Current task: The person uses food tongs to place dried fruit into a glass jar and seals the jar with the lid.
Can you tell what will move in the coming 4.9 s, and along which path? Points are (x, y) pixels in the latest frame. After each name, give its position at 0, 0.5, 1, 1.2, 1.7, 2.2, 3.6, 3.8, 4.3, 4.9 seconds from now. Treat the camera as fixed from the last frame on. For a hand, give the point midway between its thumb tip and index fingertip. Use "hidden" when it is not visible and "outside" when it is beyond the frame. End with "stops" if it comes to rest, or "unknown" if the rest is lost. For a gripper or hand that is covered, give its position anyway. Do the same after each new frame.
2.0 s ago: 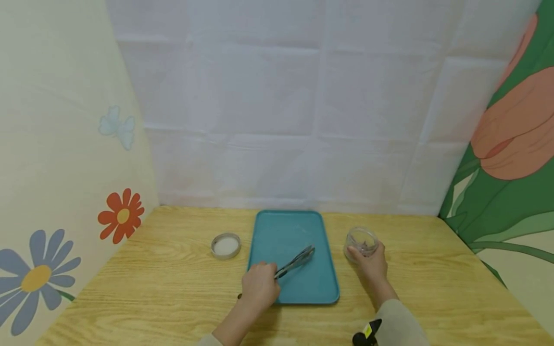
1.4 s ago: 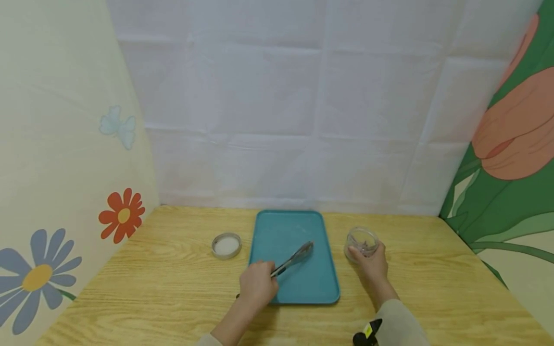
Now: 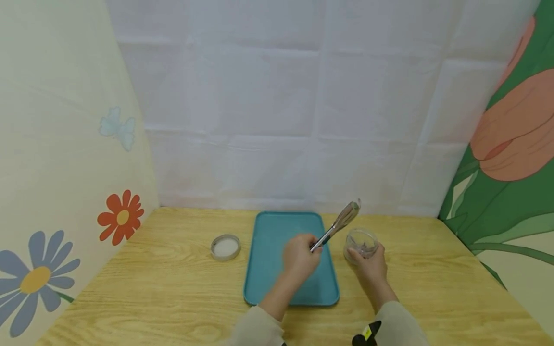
metal food tongs: (323, 240) (330, 251) (332, 254) (332, 255) (330, 254) (323, 240) (194, 220) (184, 227) (179, 241) (179, 250)
small dried fruit piece: (359, 201) (366, 214) (367, 222) hidden hidden hidden hidden hidden hidden hidden
left hand: (311, 247) (319, 257) (319, 262) (320, 262) (318, 262) (313, 247) (187, 222) (177, 228) (170, 245) (168, 253)

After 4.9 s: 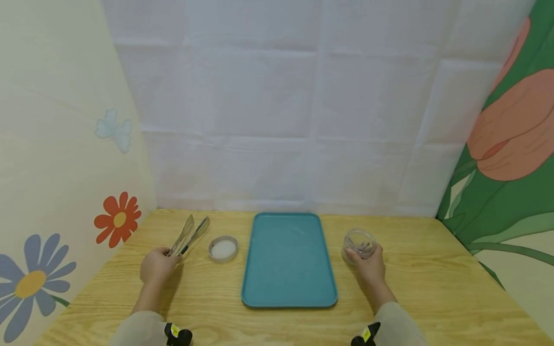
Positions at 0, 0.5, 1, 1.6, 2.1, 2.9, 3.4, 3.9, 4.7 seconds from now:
clear glass jar: (359, 247) (359, 247) (359, 247) (359, 246) (359, 246) (359, 246) (360, 246) (359, 243) (330, 230)
round white jar lid: (223, 249) (223, 249) (223, 249) (223, 249) (223, 248) (221, 248) (219, 247) (223, 242) (250, 227)
left hand: (165, 255) (168, 259) (163, 255) (200, 237) (212, 253) (212, 251) (211, 248) (214, 241) (243, 226)
right hand: (350, 245) (350, 246) (351, 246) (350, 245) (350, 246) (350, 246) (353, 246) (353, 241) (319, 227)

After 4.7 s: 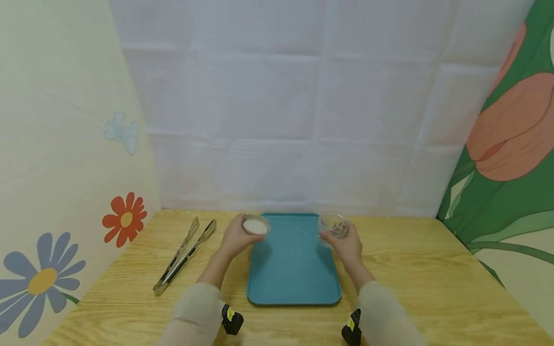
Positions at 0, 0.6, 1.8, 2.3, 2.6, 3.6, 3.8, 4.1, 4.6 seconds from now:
clear glass jar: (333, 229) (312, 230) (301, 238) (297, 242) (298, 243) stops
round white jar lid: (255, 226) (274, 227) (298, 221) (298, 226) (298, 229) stops
left hand: (248, 225) (266, 227) (293, 218) (295, 230) (294, 232) (296, 231) (294, 234) (295, 234) (298, 230)
right hand: (323, 227) (303, 230) (287, 236) (283, 238) (282, 240) stops

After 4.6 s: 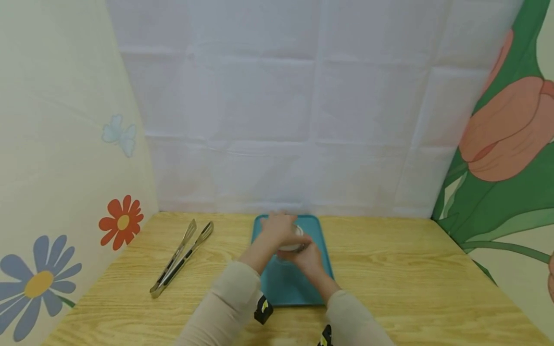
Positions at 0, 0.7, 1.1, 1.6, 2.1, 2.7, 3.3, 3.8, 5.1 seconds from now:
clear glass jar: (293, 247) (291, 248) (291, 249) (293, 248) (291, 250) (291, 249) (309, 238) (346, 236) (364, 251)
round white jar lid: (293, 234) (292, 235) (292, 235) (292, 235) (292, 236) (292, 235) (310, 229) (349, 227) (366, 242)
left hand: (294, 231) (290, 239) (293, 236) (289, 235) (291, 239) (291, 239) (266, 202) (247, 209) (244, 228)
right hand: (277, 243) (277, 242) (275, 242) (278, 245) (276, 242) (276, 243) (300, 235) (338, 233) (359, 249)

